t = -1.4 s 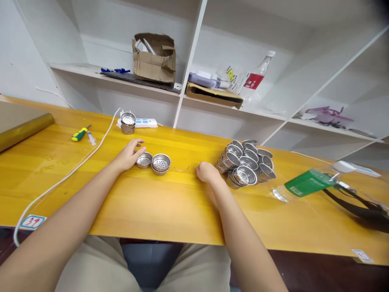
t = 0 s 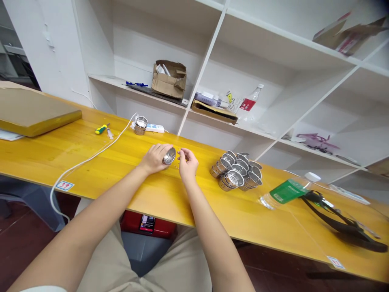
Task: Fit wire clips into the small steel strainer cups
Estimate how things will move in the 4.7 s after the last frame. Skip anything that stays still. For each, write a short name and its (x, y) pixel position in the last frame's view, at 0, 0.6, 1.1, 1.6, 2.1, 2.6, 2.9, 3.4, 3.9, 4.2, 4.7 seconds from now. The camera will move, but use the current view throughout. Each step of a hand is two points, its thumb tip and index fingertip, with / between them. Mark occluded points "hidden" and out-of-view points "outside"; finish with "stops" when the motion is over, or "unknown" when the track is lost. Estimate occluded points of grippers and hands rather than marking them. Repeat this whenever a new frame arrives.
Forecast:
small steel strainer cup: (169, 156) (169, 156) (171, 158) (173, 163) (176, 163) (175, 159) (177, 156) (200, 163) stops
left hand: (169, 162)/(174, 147) (169, 161)/(174, 147) (171, 165)/(175, 147) (174, 169)/(177, 154) (175, 170)/(178, 154) (177, 167)/(175, 150) (176, 165)/(174, 147) (172, 164)/(169, 150) (169, 163)/(166, 151) (169, 163)/(166, 152) (168, 162)/(165, 147)
right hand: (181, 151)/(180, 150) (182, 149)/(182, 150) (177, 151)/(177, 155) (176, 154)/(178, 160) (177, 155)/(179, 160) (176, 154)/(180, 154) (180, 155)/(181, 157) (204, 164)/(205, 165) (191, 170)/(190, 169) (190, 174)/(189, 172) (178, 176)/(182, 179)

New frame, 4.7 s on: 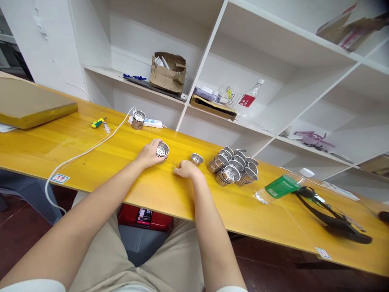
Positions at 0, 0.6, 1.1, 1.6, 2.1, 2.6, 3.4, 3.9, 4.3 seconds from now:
small steel strainer cup: (162, 150) (163, 149) (165, 152) (168, 155) (168, 157) (167, 155) (198, 154) stops
thin wire clip: (176, 165) (179, 150) (171, 152) hidden hidden hidden hidden hidden hidden
left hand: (166, 156)/(163, 142) (164, 158)/(165, 140) (165, 160)/(168, 143) (167, 161)/(171, 147) (170, 163)/(172, 150) (169, 160)/(171, 146) (166, 161)/(164, 148) stops
right hand: (175, 171)/(179, 174) (178, 147)/(179, 150) (173, 144)/(174, 152) (173, 147)/(176, 156) (171, 149)/(176, 157) (170, 149)/(174, 155) (206, 155)/(209, 155) (178, 164)/(178, 163) (177, 164)/(177, 167)

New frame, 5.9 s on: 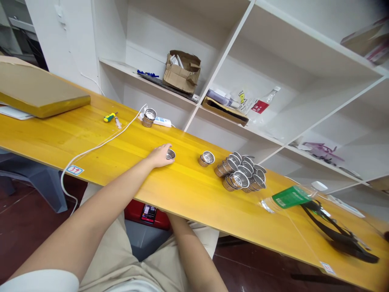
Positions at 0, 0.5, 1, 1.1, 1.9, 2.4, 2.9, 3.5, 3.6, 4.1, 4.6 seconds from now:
thin wire clip: hidden hidden hidden (112, 284) (180, 156) (179, 153) hidden hidden hidden hidden hidden

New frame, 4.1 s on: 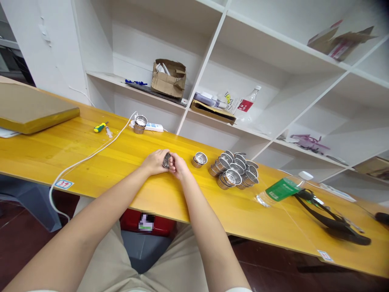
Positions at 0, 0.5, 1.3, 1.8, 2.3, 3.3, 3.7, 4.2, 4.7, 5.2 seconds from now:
small steel strainer cup: (167, 161) (167, 161) (167, 160) (168, 161) (167, 159) (168, 159) (174, 160) (206, 155) (203, 157) (208, 172)
right hand: (171, 153)/(172, 160) (170, 154)/(173, 160) (170, 153)/(174, 160) (170, 152)/(174, 160) (168, 153)/(171, 160) (172, 159)/(172, 161) (180, 160)/(178, 163) (207, 156)/(212, 156) (208, 155)/(217, 156) (185, 154)/(189, 145)

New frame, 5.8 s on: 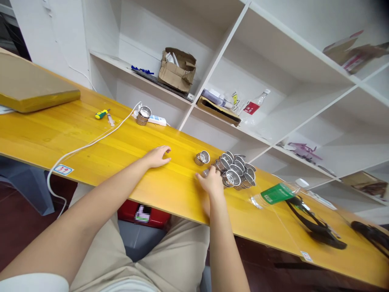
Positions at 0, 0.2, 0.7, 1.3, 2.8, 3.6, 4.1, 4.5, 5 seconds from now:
small steel strainer cup: (201, 161) (201, 161) (201, 161) (198, 161) (205, 172) (205, 175) (210, 172) (214, 174) (216, 173)
small steel strainer cup: (203, 157) (203, 157) (203, 157) (199, 160) (206, 170) (207, 172) (212, 170) (216, 172) (218, 171)
small steel strainer cup: (207, 173) (206, 168) (201, 154) (202, 157) (208, 167) (210, 169) (214, 169) (218, 171) (220, 170)
left hand: (170, 159)/(171, 153) (170, 160)/(171, 153) (169, 161)/(171, 154) (169, 161)/(170, 157) (169, 161)/(169, 158) (173, 165)/(174, 161) (210, 183)/(214, 165) (217, 183)/(212, 171) (218, 182)/(213, 170)
right hand: (199, 172)/(210, 166) (201, 170)/(210, 162) (198, 159)/(202, 149) (201, 162)/(201, 154) (207, 172)/(205, 164) (206, 176)/(204, 165) (216, 176)/(213, 160) (225, 171)/(225, 161) (222, 176)/(224, 165)

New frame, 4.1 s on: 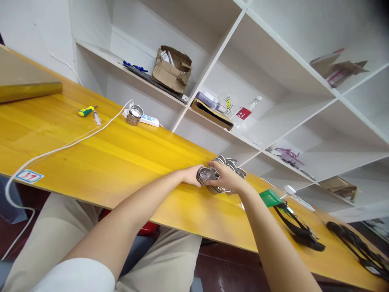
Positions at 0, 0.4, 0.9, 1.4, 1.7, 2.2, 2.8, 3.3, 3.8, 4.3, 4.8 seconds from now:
small steel strainer cup: (202, 177) (206, 179) (208, 178) (206, 178) (213, 180) stops
small steel strainer cup: (204, 175) (208, 177) (210, 176) (209, 177) (216, 178) stops
small steel strainer cup: (206, 174) (210, 176) (211, 175) (213, 174) (219, 177) stops
stack of steel strainer cups: (134, 114) (134, 114) (134, 114) (134, 114) (134, 114) (135, 113) (136, 113) (136, 113) (138, 113) (171, 144) (168, 154)
left hand: (201, 188)/(206, 169) (208, 188)/(204, 175) (210, 187)/(205, 175) (198, 184)/(194, 169) (150, 142)/(149, 134) (140, 125)/(127, 111) (139, 123)/(127, 110) (139, 123)/(128, 111) (141, 123)/(132, 112) (163, 150)/(165, 140) (169, 167)/(172, 154)
right hand: (207, 181)/(205, 164) (217, 177)/(217, 165) (214, 181)/(216, 170) (220, 171)/(222, 167) (180, 172)/(180, 169) (184, 168)/(186, 165) (189, 177)/(189, 172) (204, 182)/(202, 187) (185, 184)/(184, 192) (163, 148)/(175, 142) (164, 156)/(168, 154)

